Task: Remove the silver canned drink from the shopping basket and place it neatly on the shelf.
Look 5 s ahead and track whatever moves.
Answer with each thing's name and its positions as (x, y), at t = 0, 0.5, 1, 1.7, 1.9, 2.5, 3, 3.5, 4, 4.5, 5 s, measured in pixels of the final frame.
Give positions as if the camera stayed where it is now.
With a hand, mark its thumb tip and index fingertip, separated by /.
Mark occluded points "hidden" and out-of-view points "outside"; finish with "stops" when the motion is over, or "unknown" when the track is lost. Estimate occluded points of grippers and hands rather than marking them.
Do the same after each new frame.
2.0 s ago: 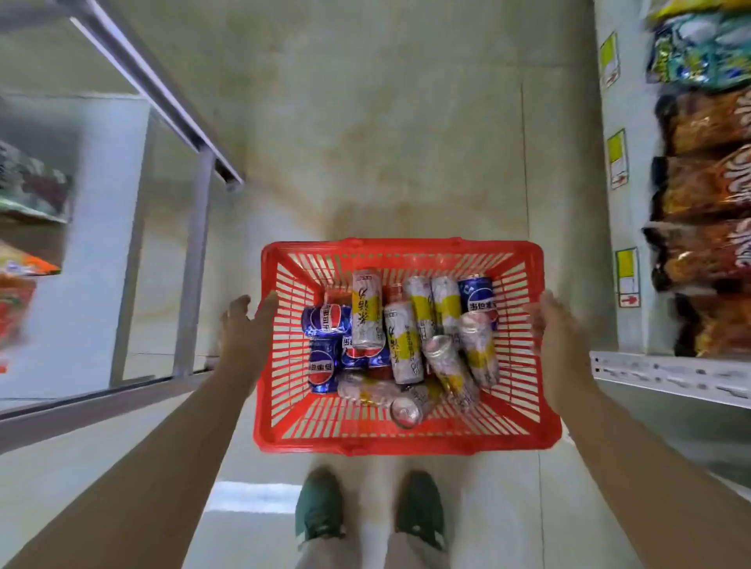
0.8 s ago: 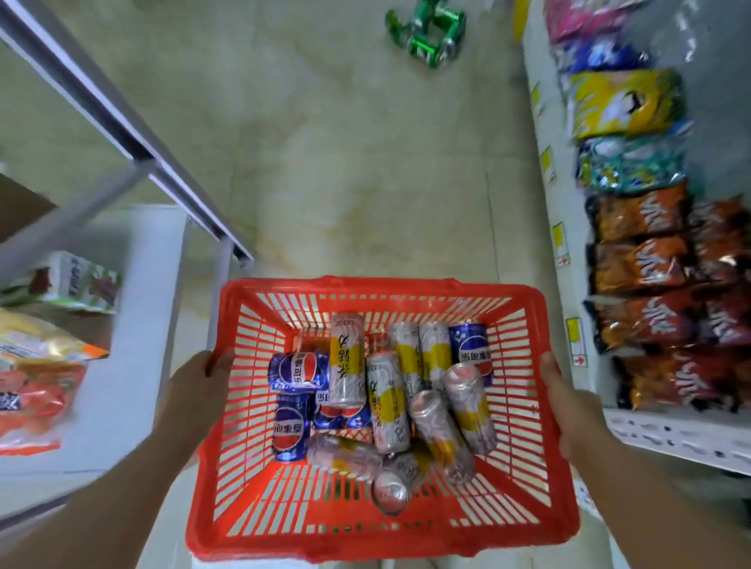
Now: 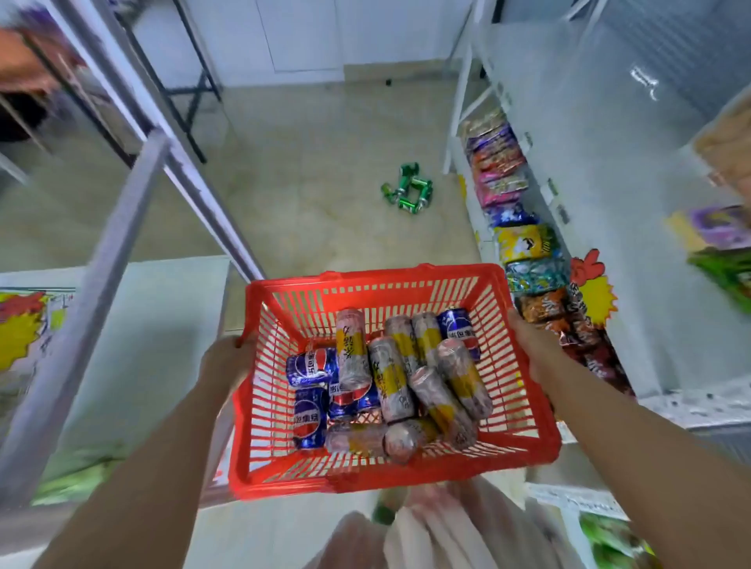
red plastic shopping basket: (391, 378) (412, 298) (386, 197) (339, 105) (333, 86) (345, 63) (369, 90) (375, 150) (377, 212) (382, 239) (381, 242)
left hand: (256, 329)/(253, 347) (301, 257)/(297, 285) (295, 168)/(289, 189) (274, 76)/(269, 94) (278, 55)/(272, 73) (333, 22)/(326, 36) (393, 57)/(386, 64) (426, 129)/(422, 135) (435, 208)/(434, 208) (436, 237)/(435, 237) (434, 240)/(433, 239)
right hand: (506, 308)/(520, 333) (502, 237)/(511, 268) (458, 145)/(474, 186) (405, 74)/(411, 113) (396, 62)/(406, 101) (405, 69)/(400, 104) (397, 119)/(382, 132) (362, 189)/(348, 193) (344, 247)/(339, 241) (348, 270)/(345, 264) (345, 271)/(343, 266)

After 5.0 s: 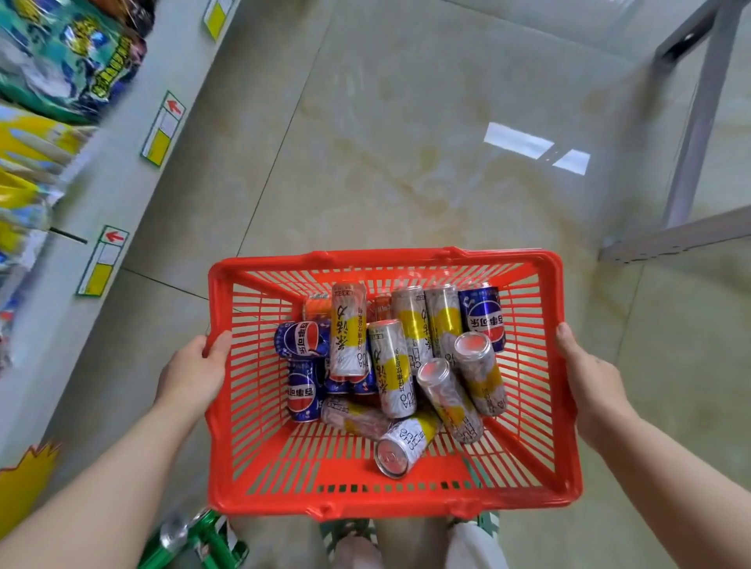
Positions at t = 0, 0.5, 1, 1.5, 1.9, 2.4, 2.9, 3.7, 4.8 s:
silver can with yellow band: (349, 330) (349, 330) (346, 338) (69, 494) hidden hidden hidden hidden hidden
silver can with yellow band: (480, 373) (480, 373) (486, 364) (443, 327) hidden hidden hidden hidden hidden
left hand: (224, 330)/(223, 349) (362, 357)/(324, 350) (364, 353)/(354, 364) (102, 493)/(98, 515) unknown
right hand: (553, 322)/(538, 356) (448, 364)/(472, 324) (467, 362)/(484, 342) (480, 333)/(499, 338) unknown

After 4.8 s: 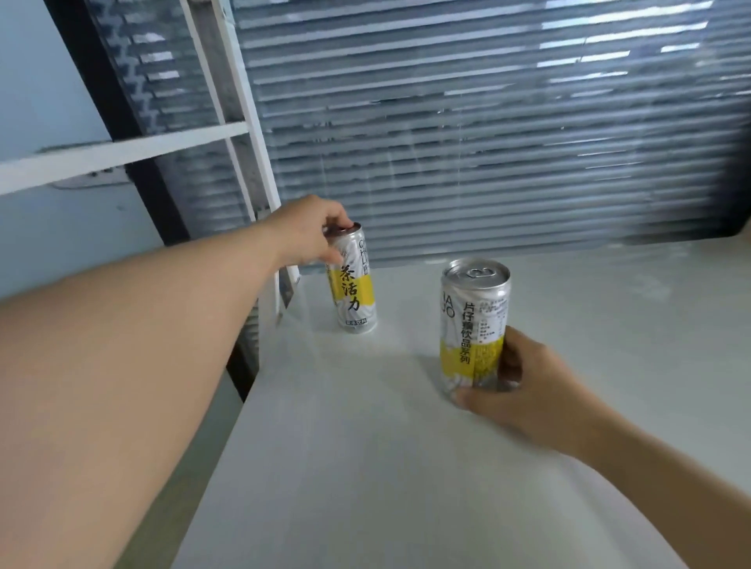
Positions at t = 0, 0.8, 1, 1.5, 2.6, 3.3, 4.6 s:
silver can with yellow band: (351, 280) (353, 276) (355, 272) (357, 270) (358, 270) (358, 258) (358, 258)
silver can with yellow band: (473, 332) (457, 274) (453, 270) (450, 263) (431, 259) stops
left hand: (340, 269)/(351, 230) (343, 256)/(352, 221) (345, 256)/(354, 221) (348, 253)/(357, 219) (344, 253)/(357, 217) (405, 293)/(382, 271) unknown
right hand: (452, 403)/(465, 358) (438, 317)/(460, 274) (438, 318)/(453, 282) (428, 297)/(451, 263) (410, 291)/(437, 257) (511, 275)/(529, 271) unknown

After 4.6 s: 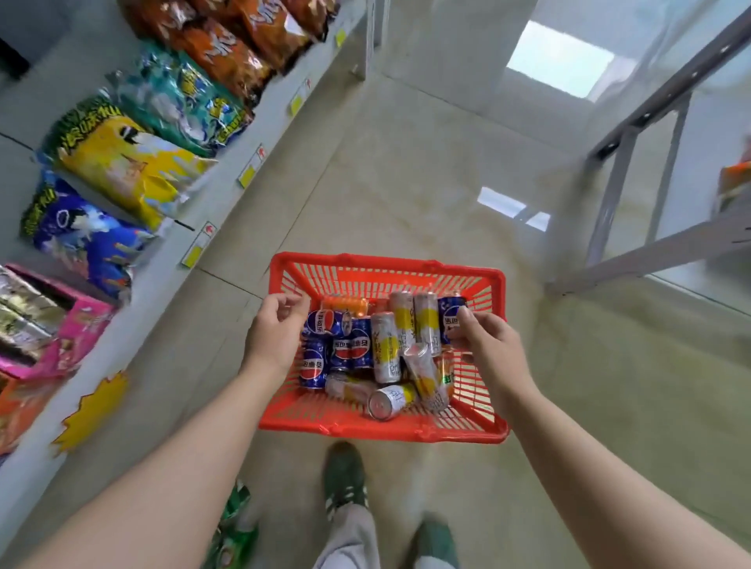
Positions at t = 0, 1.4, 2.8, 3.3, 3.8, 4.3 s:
silver can with yellow band: (425, 377) (432, 363) hidden hidden hidden hidden
left hand: (309, 289)/(307, 299) (386, 340)/(376, 339) unknown
right hand: (459, 304)/(452, 315) (421, 357)/(420, 352) unknown

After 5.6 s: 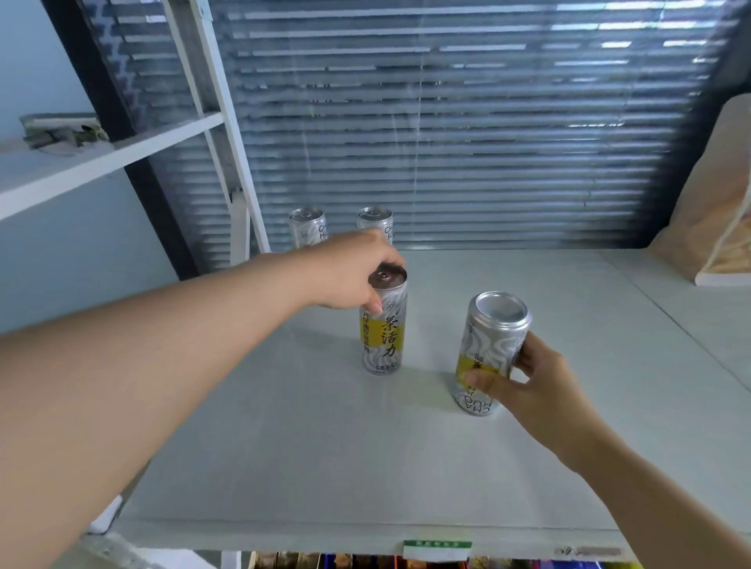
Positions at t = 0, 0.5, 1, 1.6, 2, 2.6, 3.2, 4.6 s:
silver can with yellow band: (384, 319) (438, 268) (448, 252) stops
silver can with yellow band: (489, 353) (520, 314) (523, 295) (524, 280) (553, 247) (548, 279) (534, 273) (503, 250)
left hand: (381, 312)/(404, 266) (435, 257)/(453, 221) (438, 239)/(456, 204) (437, 237)/(457, 203) (437, 238)/(456, 206) (436, 239)/(454, 207) (436, 241)/(454, 208) (437, 246)/(457, 185)
right hand: (467, 380)/(479, 346) (497, 341)/(506, 313) (498, 316)/(508, 292) (513, 323)/(517, 288) (549, 240)/(552, 201) (537, 299)/(548, 241) (515, 308)/(527, 280) (490, 282)/(520, 255)

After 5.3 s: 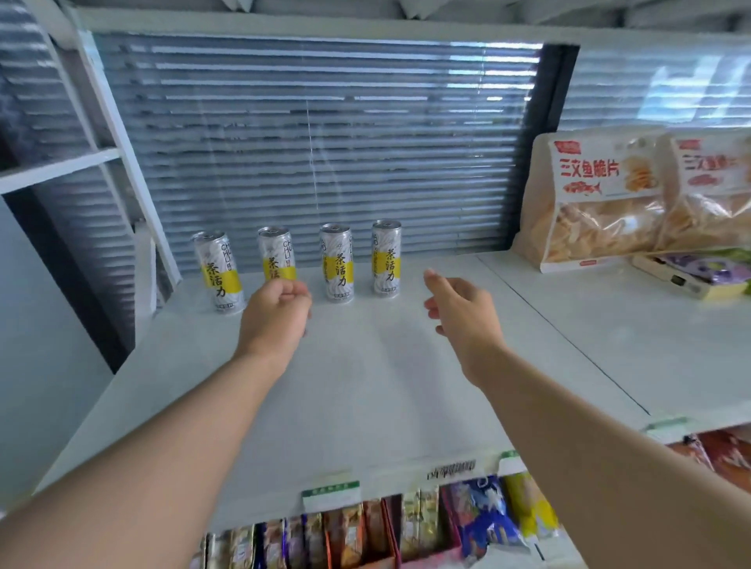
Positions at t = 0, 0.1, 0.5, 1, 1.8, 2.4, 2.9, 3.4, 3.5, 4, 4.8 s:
silver can with yellow band: hidden hidden hidden hidden outside outside outside outside outside outside (145, 353)
silver can with yellow band: hidden hidden hidden outside outside outside outside outside outside (646, 471) (318, 338)
left hand: (312, 294)/(316, 292) (313, 332)/(322, 323) (503, 536)/(512, 525) outside outside outside outside outside outside outside/(554, 509) (208, 413)/(204, 367)
right hand: (429, 270)/(426, 292) (452, 299)/(446, 320) outside outside outside outside outside outside outside (701, 452)/(704, 472) (293, 323)/(309, 303)

